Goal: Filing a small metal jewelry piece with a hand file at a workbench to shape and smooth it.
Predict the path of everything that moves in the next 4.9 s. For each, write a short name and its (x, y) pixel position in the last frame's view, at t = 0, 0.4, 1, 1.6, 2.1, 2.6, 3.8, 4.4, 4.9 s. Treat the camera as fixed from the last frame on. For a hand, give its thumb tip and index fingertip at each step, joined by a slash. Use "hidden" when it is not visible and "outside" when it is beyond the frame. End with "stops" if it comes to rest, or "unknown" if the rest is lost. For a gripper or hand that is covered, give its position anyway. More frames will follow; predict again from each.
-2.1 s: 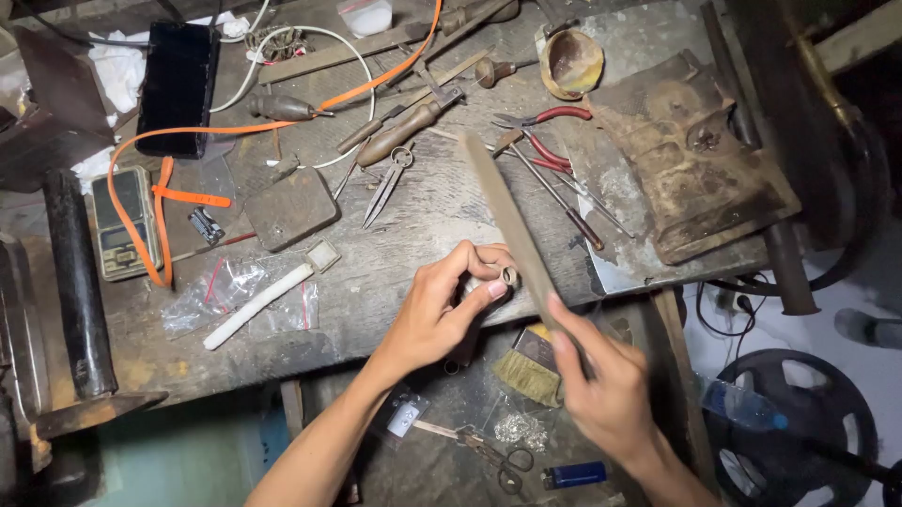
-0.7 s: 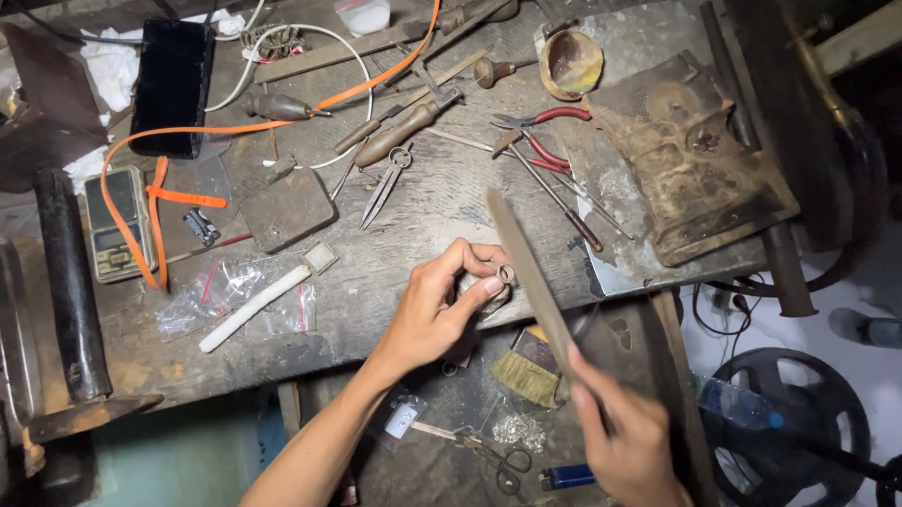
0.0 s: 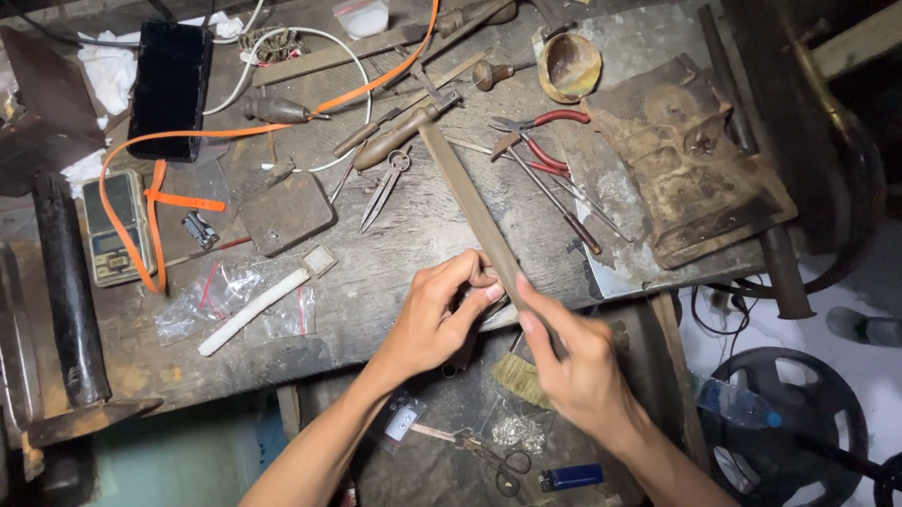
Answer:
long flat metal hand file: (486, 230) (512, 239) (550, 366) (568, 349) (553, 372) (538, 337) (556, 370) (517, 283) (485, 222)
left hand: (498, 287)/(473, 295) (495, 284)/(481, 285) (496, 290)/(477, 270) (501, 291)/(500, 285) (499, 291)/(488, 281) (498, 289)/(479, 295) (495, 285)/(474, 291) stops
right hand: (522, 322)/(523, 277) (542, 327)/(539, 286) (584, 447)/(579, 412) (601, 434)/(598, 401) (584, 453)/(578, 423) (565, 417)/(559, 381) (594, 457)/(584, 421) (551, 366)/(547, 323) (530, 310)/(521, 271)

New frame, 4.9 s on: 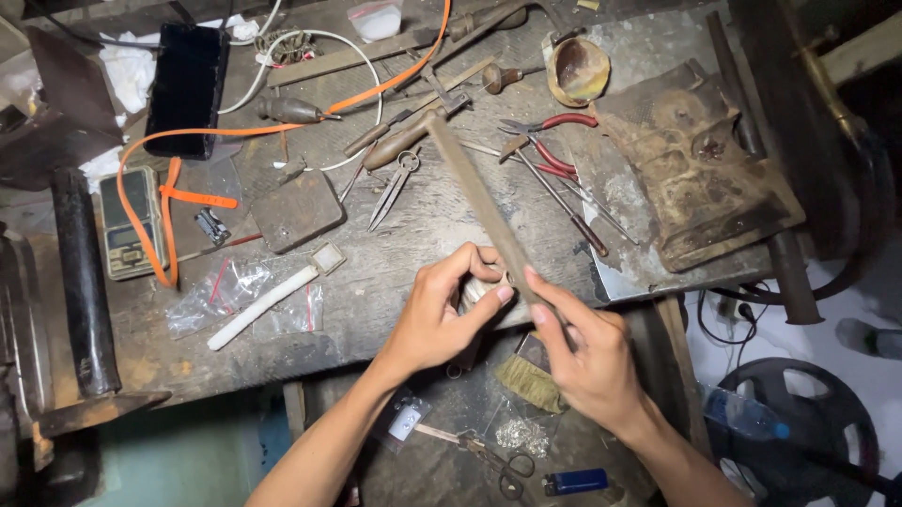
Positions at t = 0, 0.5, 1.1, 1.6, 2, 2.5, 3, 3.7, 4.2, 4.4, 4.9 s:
long flat metal hand file: (495, 225) (562, 369) (489, 224) (540, 294) (559, 364) (486, 223) (559, 308) (518, 275) (496, 234) (539, 278) (552, 346)
right hand: (537, 313)/(529, 274) (595, 452)/(587, 421) (524, 311)/(519, 271) (565, 382)/(569, 339) (590, 444)/(587, 412) (523, 309)/(517, 269) (588, 397)/(588, 358) (552, 359)/(549, 310) (531, 310)/(518, 279) (568, 367)/(564, 328) (590, 434)/(583, 391)

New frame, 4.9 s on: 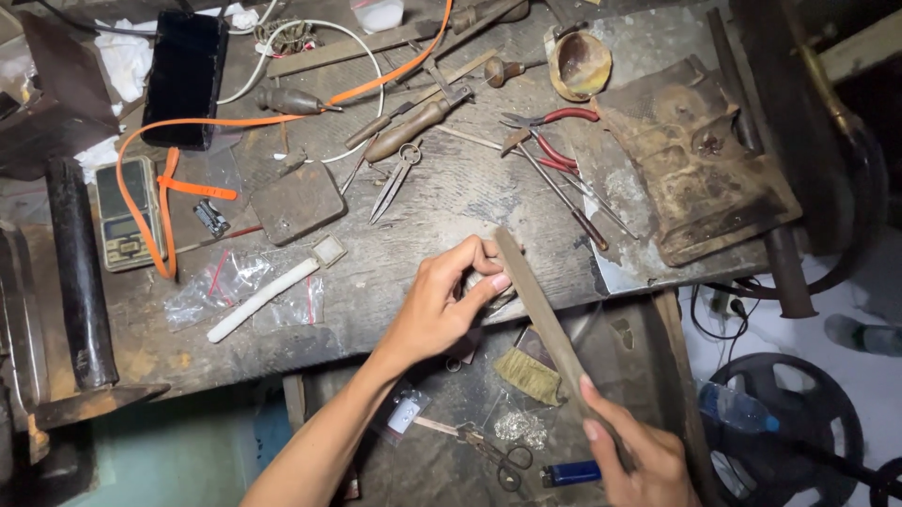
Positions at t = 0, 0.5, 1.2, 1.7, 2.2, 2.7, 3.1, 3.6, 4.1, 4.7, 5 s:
long flat metal hand file: (554, 339) (492, 228) (572, 348) (528, 284) (484, 226) (570, 360) (533, 290) (489, 221) (565, 352) (538, 296) (540, 293)
left hand: (505, 278)/(487, 281) (506, 276)/(512, 267) (502, 273)/(489, 279) (501, 274)/(493, 279) (505, 279)/(487, 282) (503, 273)/(482, 281) (503, 273)/(497, 277) (513, 283)/(493, 274) (502, 271)/(483, 277) (506, 274)/(482, 283) (505, 272)/(475, 285)
right hand: (591, 426)/(585, 383) (529, 307)/(520, 263) (619, 434)/(606, 402) (563, 365)/(558, 318) (528, 302)/(515, 264) (613, 440)/(598, 409) (568, 373)/(566, 326) (528, 297)/(512, 266) (601, 435)/(598, 399) (576, 379)/(571, 339) (582, 373)/(569, 328)

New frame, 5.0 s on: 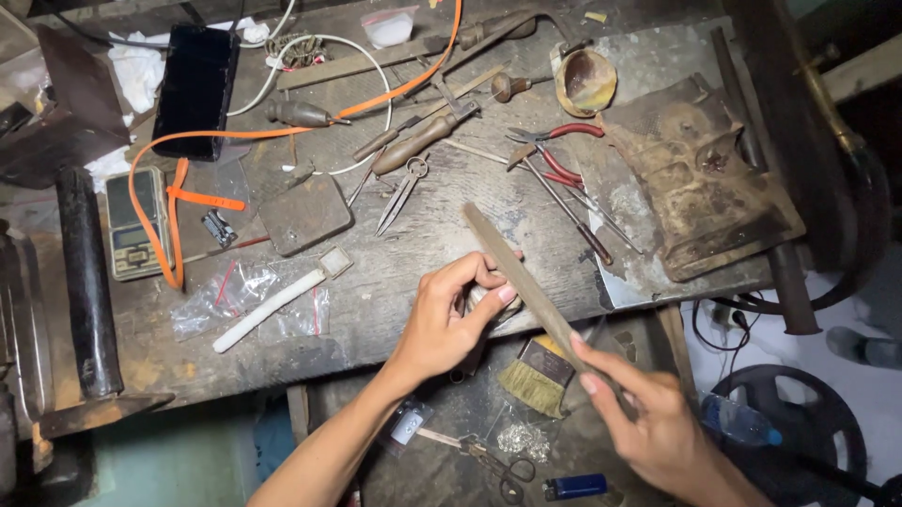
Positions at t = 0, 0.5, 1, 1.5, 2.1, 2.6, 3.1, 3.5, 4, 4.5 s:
long flat metal hand file: (544, 308) (490, 244) (569, 370) (535, 301) (522, 250) (568, 370) (510, 256) (522, 249) (570, 366) (510, 260)
left hand: (510, 288)/(481, 301) (514, 296)/(496, 289) (508, 289)/(493, 290) (508, 289)/(488, 301) (511, 290)/(495, 294) (510, 288)/(489, 295) stops
right hand: (587, 389)/(574, 344) (534, 310)/(515, 279) (613, 453)/(601, 424) (567, 382)/(561, 335) (558, 333)/(551, 294) (609, 452)/(598, 416) (544, 334)/(540, 287) (558, 333)/(553, 293) (610, 449)/(602, 412) (543, 334)/(538, 289)

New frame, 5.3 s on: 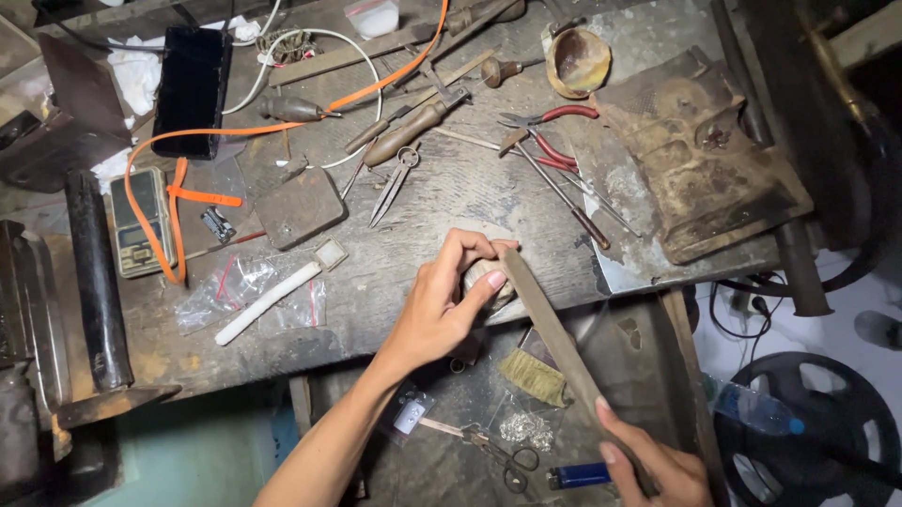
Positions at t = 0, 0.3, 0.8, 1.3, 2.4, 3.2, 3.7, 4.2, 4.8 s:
long flat metal hand file: (568, 359) (556, 338) (576, 350) (579, 366) (569, 312) (484, 226) (589, 355) (516, 267) (569, 296)
small silver ring: (505, 272) (486, 264) (513, 269) (509, 274) (510, 269) (502, 271) (507, 271) (504, 274) (511, 269)
left hand: (499, 273)/(489, 261) (494, 271)/(466, 254) (513, 282)/(503, 261) (501, 276)/(470, 269) (496, 274)/(462, 267) stops
right hand: (611, 440)/(599, 410) (602, 421)/(594, 376) (616, 430)/(611, 394) (624, 447)/(613, 409) (606, 401)/(604, 357) (525, 301)/(515, 258) (642, 436)/(627, 399) (557, 344)/(545, 296) (608, 387)/(603, 340)

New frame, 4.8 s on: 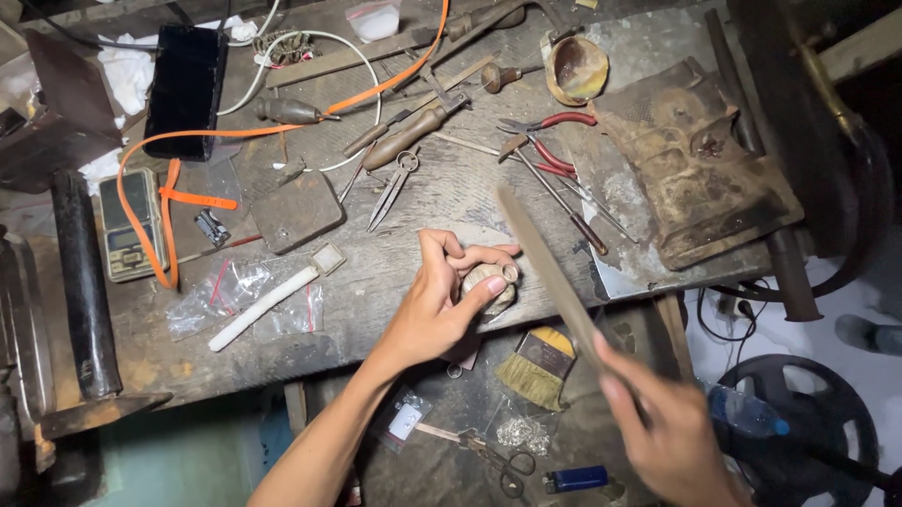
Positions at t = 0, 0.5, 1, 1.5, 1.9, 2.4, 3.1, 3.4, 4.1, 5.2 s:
long flat metal hand file: (565, 300) (540, 306) (537, 255) (551, 321) (494, 237) (570, 360) (502, 232) (576, 358) (500, 240) (623, 356)
small silver ring: (510, 273) (505, 278) (510, 272) (505, 275) (508, 278) (504, 274) (511, 275) (508, 274) (507, 280) (492, 356)
left hand: (495, 278)/(458, 268) (497, 279)/(456, 274) (496, 275)/(455, 270) (496, 275)/(456, 270) (497, 279)/(461, 265) (496, 274)/(458, 272) (497, 277)/(465, 272) (497, 273)/(457, 272) (496, 279)/(457, 278) (495, 368)/(466, 343)
right hand: (604, 391)/(599, 345) (581, 384)/(569, 334) (583, 347)/(576, 302) (591, 406)/(583, 360) (539, 312)/(520, 279) (619, 442)/(606, 406) (551, 316)/(535, 285) (637, 447)/(623, 411) (541, 321)/(535, 275) (544, 378)/(564, 324)

